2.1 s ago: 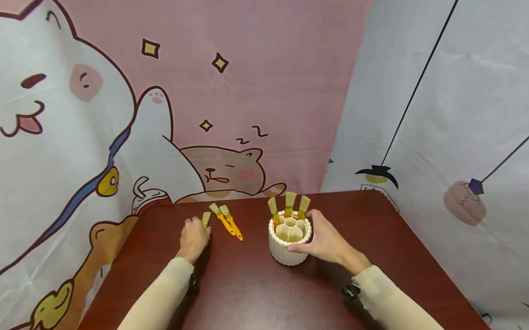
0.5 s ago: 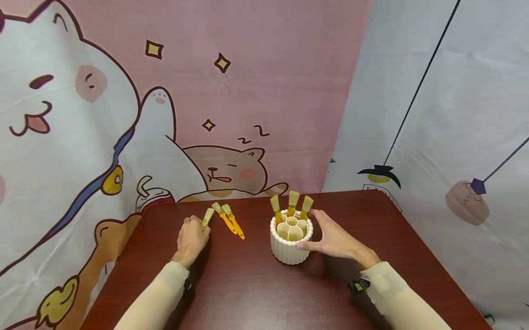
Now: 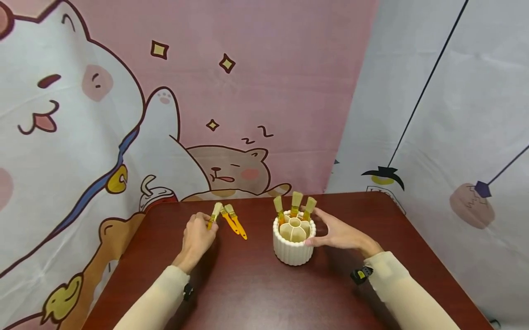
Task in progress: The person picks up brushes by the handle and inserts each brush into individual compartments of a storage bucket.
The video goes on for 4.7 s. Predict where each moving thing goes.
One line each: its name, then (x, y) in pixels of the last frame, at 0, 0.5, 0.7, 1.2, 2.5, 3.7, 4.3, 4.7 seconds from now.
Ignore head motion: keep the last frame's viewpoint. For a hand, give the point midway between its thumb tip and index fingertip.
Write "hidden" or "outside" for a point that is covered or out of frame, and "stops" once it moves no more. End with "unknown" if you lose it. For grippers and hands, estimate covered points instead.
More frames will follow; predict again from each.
orange-handled paintbrush: (212, 220) (224, 215) (228, 214) (236, 215) (264, 207) (277, 219) stops
left hand: (218, 223) (229, 219) (233, 219) (243, 215) (268, 206) (281, 219) (283, 223) (282, 224)

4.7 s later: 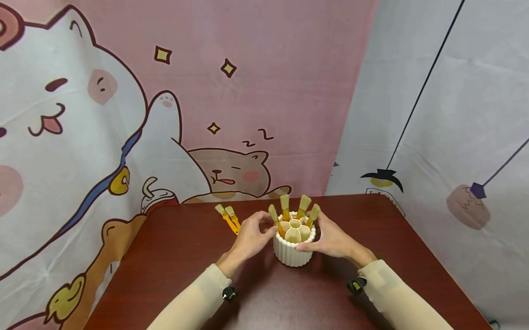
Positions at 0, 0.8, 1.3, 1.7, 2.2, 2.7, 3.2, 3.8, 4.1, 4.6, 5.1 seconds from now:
orange-handled paintbrush: (227, 219) (227, 219) (227, 219) (227, 219) (227, 219) (226, 212) (229, 215) (223, 222) (221, 226) (222, 230) (222, 233)
left hand: (281, 225) (281, 225) (277, 224) (264, 224) (249, 225) (242, 226) (242, 233) (235, 237) (234, 239) (231, 245) (229, 234)

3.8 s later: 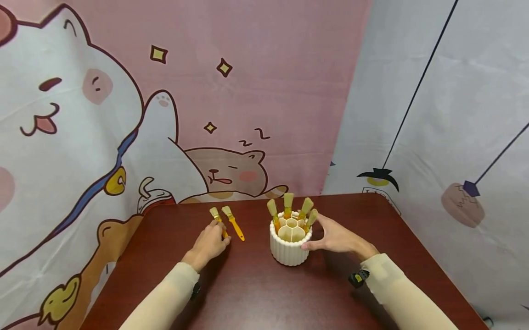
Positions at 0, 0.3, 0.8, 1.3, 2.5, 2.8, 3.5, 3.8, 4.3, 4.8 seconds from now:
orange-handled paintbrush: (219, 221) (218, 224) (219, 229) (218, 234) (217, 223) (216, 221) (229, 215) (234, 214) (241, 213) (247, 209)
left hand: (233, 237) (231, 239) (228, 245) (226, 234) (221, 232) (220, 225) (236, 212) (241, 210) (246, 209) (252, 207)

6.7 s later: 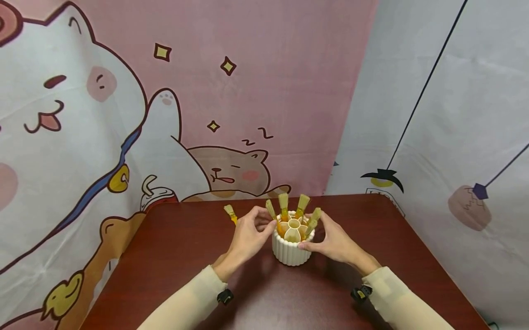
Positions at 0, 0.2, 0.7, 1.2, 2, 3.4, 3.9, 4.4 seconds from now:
left hand: (280, 220) (279, 221) (280, 225) (281, 227) (259, 229) (241, 233) (243, 228) (244, 224)

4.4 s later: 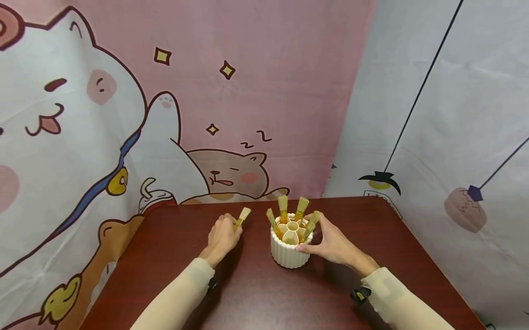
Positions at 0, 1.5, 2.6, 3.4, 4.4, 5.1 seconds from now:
orange-handled paintbrush: (238, 223) (251, 220) (267, 215) (272, 220) (272, 225) (276, 229)
left hand: (243, 226) (258, 215) (271, 214) (278, 221) (277, 229) (279, 233)

